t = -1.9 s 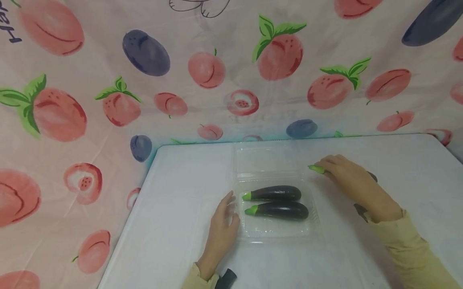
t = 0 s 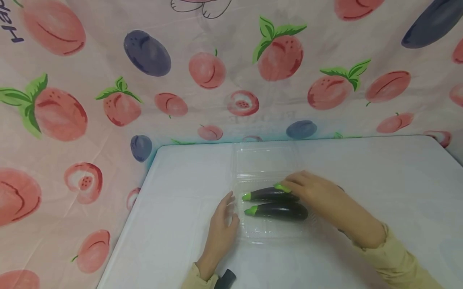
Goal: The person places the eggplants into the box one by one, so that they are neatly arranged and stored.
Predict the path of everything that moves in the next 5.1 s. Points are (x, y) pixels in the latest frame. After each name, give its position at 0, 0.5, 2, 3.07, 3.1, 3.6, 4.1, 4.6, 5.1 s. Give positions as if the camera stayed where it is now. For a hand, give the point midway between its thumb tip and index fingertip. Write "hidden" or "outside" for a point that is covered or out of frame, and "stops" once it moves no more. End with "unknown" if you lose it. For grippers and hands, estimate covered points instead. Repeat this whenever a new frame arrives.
dark purple eggplant with green stem: (309, 193) (301, 199) (284, 210) (279, 219) (279, 219) (278, 222) (278, 225) stops
right hand: (290, 191) (284, 196) (264, 207) (260, 214) (260, 214) (259, 218) (258, 221) (257, 225) (257, 226)

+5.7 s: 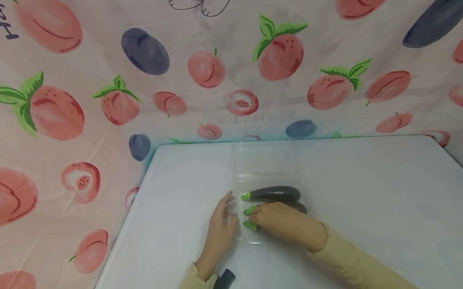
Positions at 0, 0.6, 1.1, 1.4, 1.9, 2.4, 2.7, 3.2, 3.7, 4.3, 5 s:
left hand: (234, 202) (234, 202) (234, 200) (231, 198) (228, 190) (228, 182) (227, 178) (227, 173) (229, 169) stops
right hand: (257, 228) (257, 228) (257, 221) (262, 216) (269, 204) (276, 189) (281, 183) (290, 172) (297, 165) stops

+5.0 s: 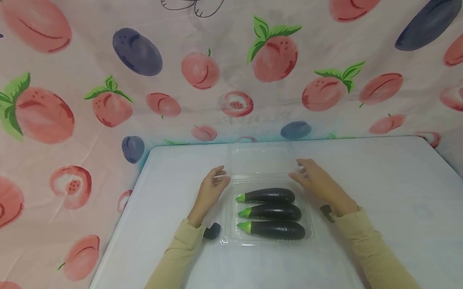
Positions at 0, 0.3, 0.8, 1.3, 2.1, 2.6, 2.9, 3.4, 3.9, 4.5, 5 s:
right hand: (295, 167) (294, 168) (294, 167) (294, 166) (297, 163) (299, 160) (299, 158) (300, 160) (302, 162) (303, 166) (302, 172)

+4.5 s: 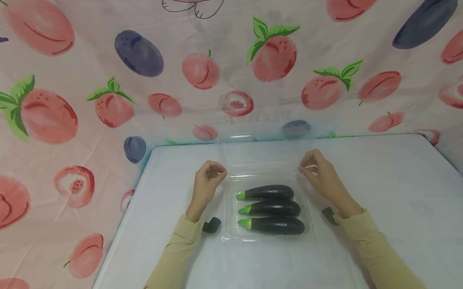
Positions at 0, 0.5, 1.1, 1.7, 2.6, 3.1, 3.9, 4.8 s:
clear plastic clamshell box: (266, 193) (267, 198) (267, 202) (267, 204) stops
left hand: (226, 170) (226, 173) (225, 176) (224, 181) (226, 183) (226, 187) (228, 189) (223, 198)
right hand: (303, 165) (302, 170) (304, 172) (306, 177) (308, 183) (308, 187) (307, 190) (306, 192)

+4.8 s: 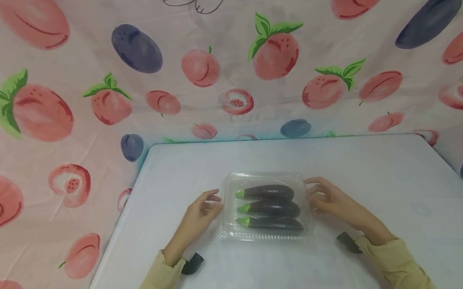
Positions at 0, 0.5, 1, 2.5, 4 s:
left hand: (222, 198) (222, 215) (224, 223) (226, 229) (228, 226)
right hand: (307, 192) (305, 190) (305, 190) (312, 216) (315, 215)

